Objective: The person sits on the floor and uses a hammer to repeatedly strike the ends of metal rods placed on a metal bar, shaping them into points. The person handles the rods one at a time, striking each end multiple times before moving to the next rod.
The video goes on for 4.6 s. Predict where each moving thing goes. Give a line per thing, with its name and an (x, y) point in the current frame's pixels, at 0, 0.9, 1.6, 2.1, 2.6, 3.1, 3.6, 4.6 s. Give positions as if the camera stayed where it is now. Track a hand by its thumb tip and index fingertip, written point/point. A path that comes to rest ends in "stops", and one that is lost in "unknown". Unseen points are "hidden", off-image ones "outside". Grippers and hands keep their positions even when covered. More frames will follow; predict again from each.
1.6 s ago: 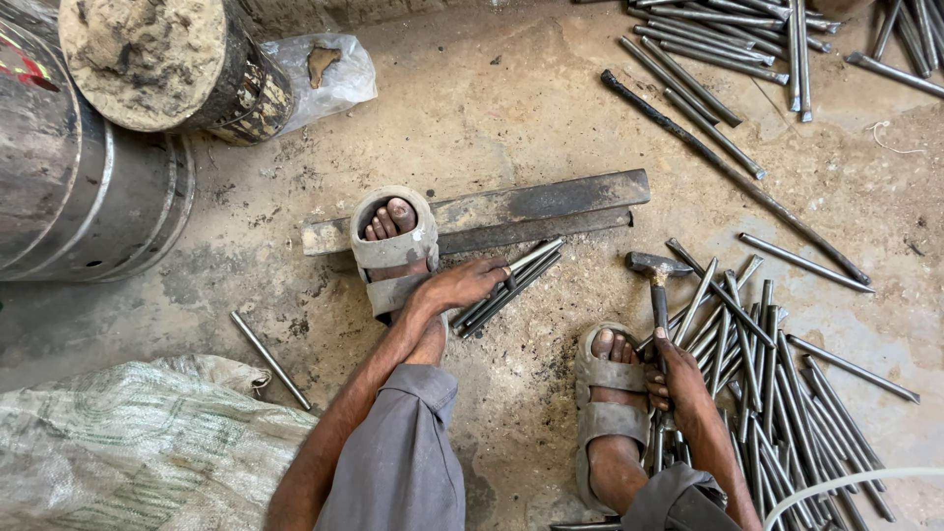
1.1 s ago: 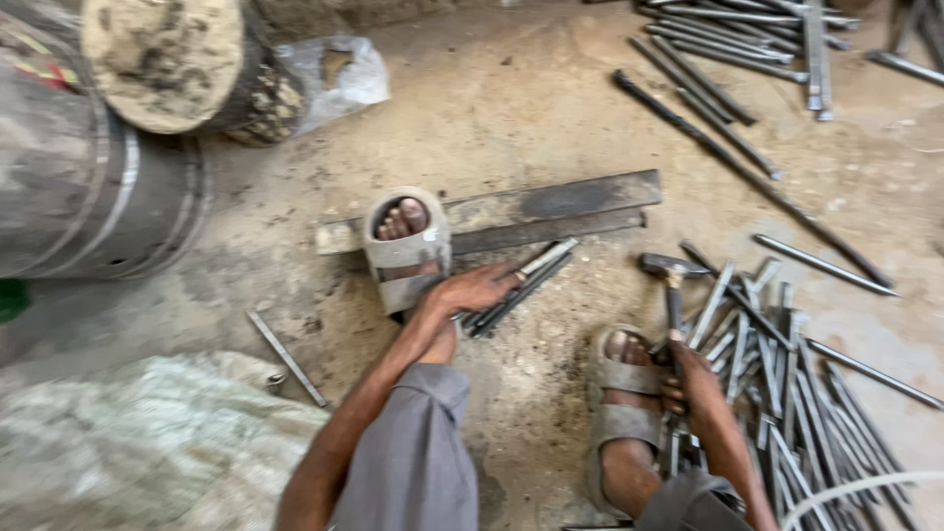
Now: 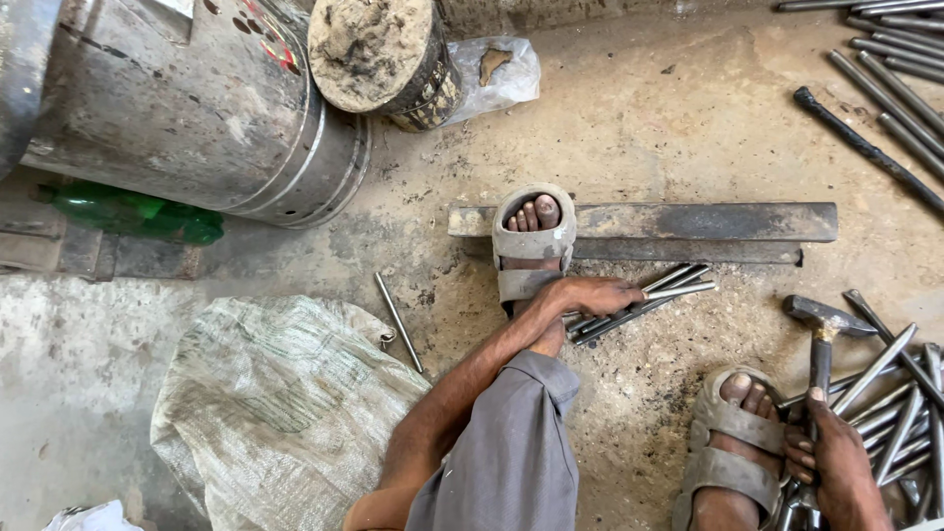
short steel rod: (664, 294) (661, 279) (661, 275) (651, 287) (638, 311) (644, 303) (655, 277) (634, 321)
left hand: (647, 296)/(648, 306) (645, 285)/(640, 286) (645, 283)/(636, 275) (644, 293)/(633, 294) (637, 313)/(611, 329) (644, 306)/(622, 319) (643, 283)/(632, 291) (635, 322)/(616, 339)

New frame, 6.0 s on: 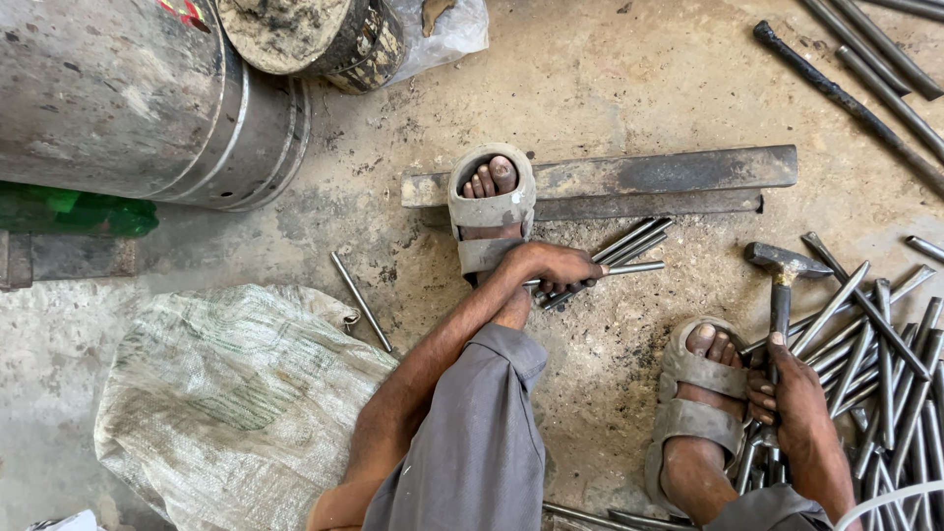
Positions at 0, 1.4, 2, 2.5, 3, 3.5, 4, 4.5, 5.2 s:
short steel rod: (608, 271) (619, 241) stops
left hand: (607, 272)/(584, 290) (612, 245)/(592, 262) (608, 246)/(598, 252) (606, 251)/(593, 250) (606, 252)/(592, 250) (607, 249)/(595, 241) (605, 254)/(593, 237) (606, 253)/(595, 245) (609, 253)/(597, 237)

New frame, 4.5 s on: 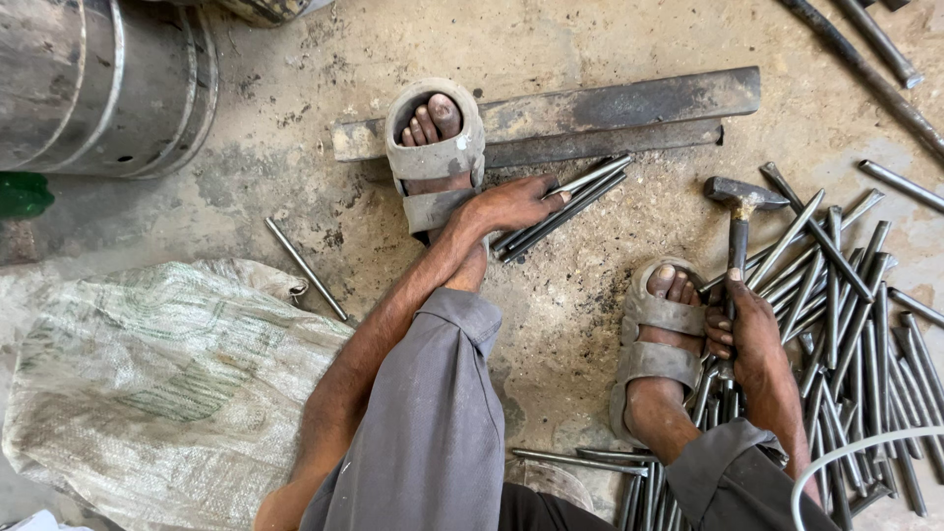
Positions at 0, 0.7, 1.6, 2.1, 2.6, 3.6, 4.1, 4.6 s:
hammer with dark handle: (739, 232) (739, 233) (752, 240) (720, 142) (873, 91) (938, 52) (830, 87) (694, 155)
short steel rod: (578, 183) (581, 183) (597, 122) (602, 138) stops
left hand: (565, 198)/(554, 190) (569, 198)/(557, 181) (564, 148)/(557, 129) (569, 165)/(566, 190) (581, 161)/(577, 184) (575, 161)/(571, 183) stops
right hand: (734, 278)/(719, 299) (736, 278)/(721, 301) (725, 288)/(725, 301) (701, 205)/(708, 217) (821, 194)/(786, 205) (847, 186)/(807, 201) (785, 187)/(761, 201) (703, 213)/(699, 235)

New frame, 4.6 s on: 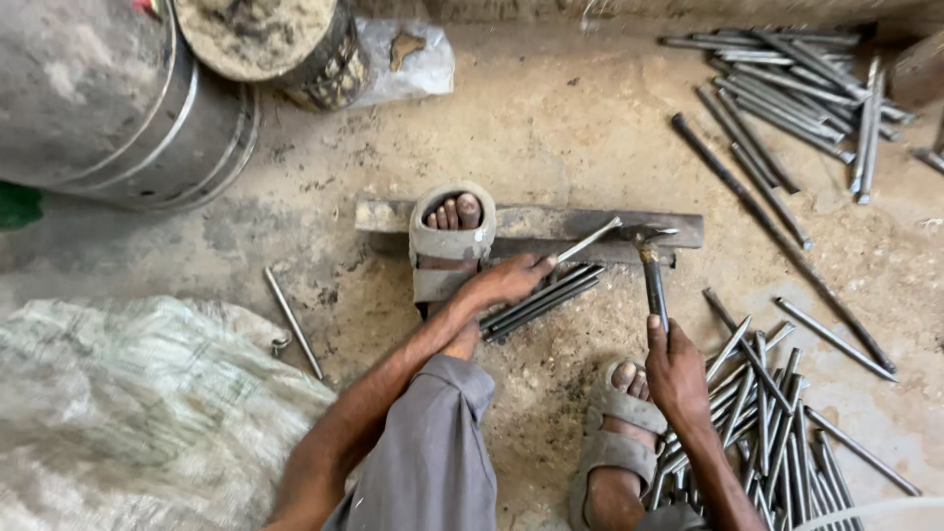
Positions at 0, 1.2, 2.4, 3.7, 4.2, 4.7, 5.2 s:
hammer with dark handle: (652, 273) (639, 265) (813, 270) (638, 267) (646, 273) (632, 271) (708, 274)
left hand: (556, 258)/(542, 280) (541, 267)/(539, 264) (537, 258)/(534, 259) (530, 256)/(530, 255) (533, 273)/(531, 240) (532, 260)/(532, 252) (534, 259)/(534, 250)
right hand: (658, 322)/(653, 342) (644, 311)/(643, 324) (734, 332)/(697, 322) (648, 315)/(649, 321) (649, 318)/(637, 342) (637, 317)/(642, 325) (680, 307)/(665, 311)

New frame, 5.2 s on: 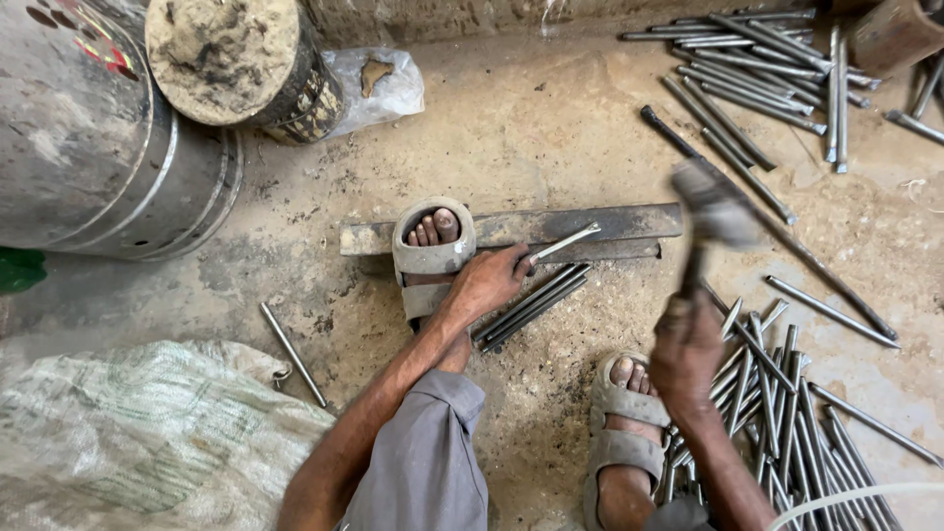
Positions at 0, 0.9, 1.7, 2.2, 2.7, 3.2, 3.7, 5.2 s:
hammer with dark handle: (696, 258) (687, 241) (629, 268) (629, 273) (627, 270) (600, 255) (595, 253) (672, 220)
short steel rod: (556, 246) (554, 247) (520, 257) (503, 283) (541, 245) (529, 247) stops
left hand: (525, 264)/(525, 254) (522, 266)/(521, 265) (499, 266)/(496, 285) (489, 284)/(504, 275) (514, 266)/(504, 252) (507, 273)/(497, 262) (513, 268)/(503, 257) (518, 268)/(512, 269)
right hand: (672, 295)/(660, 300) (693, 308)/(676, 328) (635, 312)/(630, 326) (630, 313)/(619, 338) (629, 312)/(622, 328) (612, 302)/(609, 308) (608, 298)/(614, 300) (660, 281)/(648, 282)

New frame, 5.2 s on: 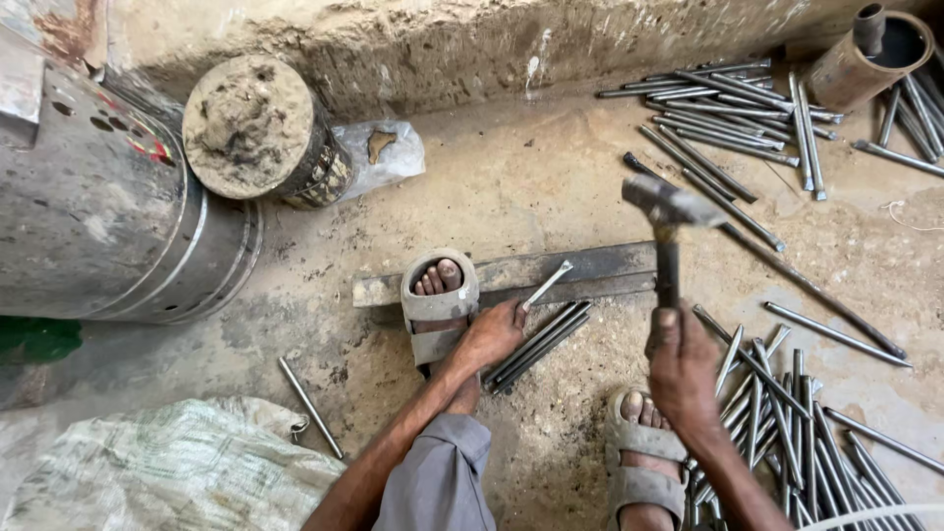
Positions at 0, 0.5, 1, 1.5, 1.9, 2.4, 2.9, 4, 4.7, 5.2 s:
hammer with dark handle: (667, 255) (607, 297) (629, 299) (628, 304) (642, 292) (633, 301) (651, 290) (726, 317) (757, 343) (719, 341)
short steel rod: (540, 292) (540, 291) (543, 290) (543, 291) (551, 290) (553, 292) (553, 292) (600, 292) hidden hidden
left hand: (524, 310)/(519, 311) (522, 312)/(518, 317) (529, 306)/(524, 310) (526, 309)/(524, 315) (527, 311)/(526, 315) (536, 318)/(528, 298) (537, 316)/(532, 301) (580, 326)/(575, 322) (558, 359)/(533, 330) (530, 366)/(521, 340)
right hand: (661, 314)/(651, 316) (624, 338)/(624, 342) (624, 333)/(624, 332) (631, 340)/(634, 339) (658, 342)/(647, 367) (652, 349)/(647, 361) (661, 346)/(647, 349) (729, 380)/(707, 391) (749, 401)/(727, 420) (714, 406)/(695, 419)

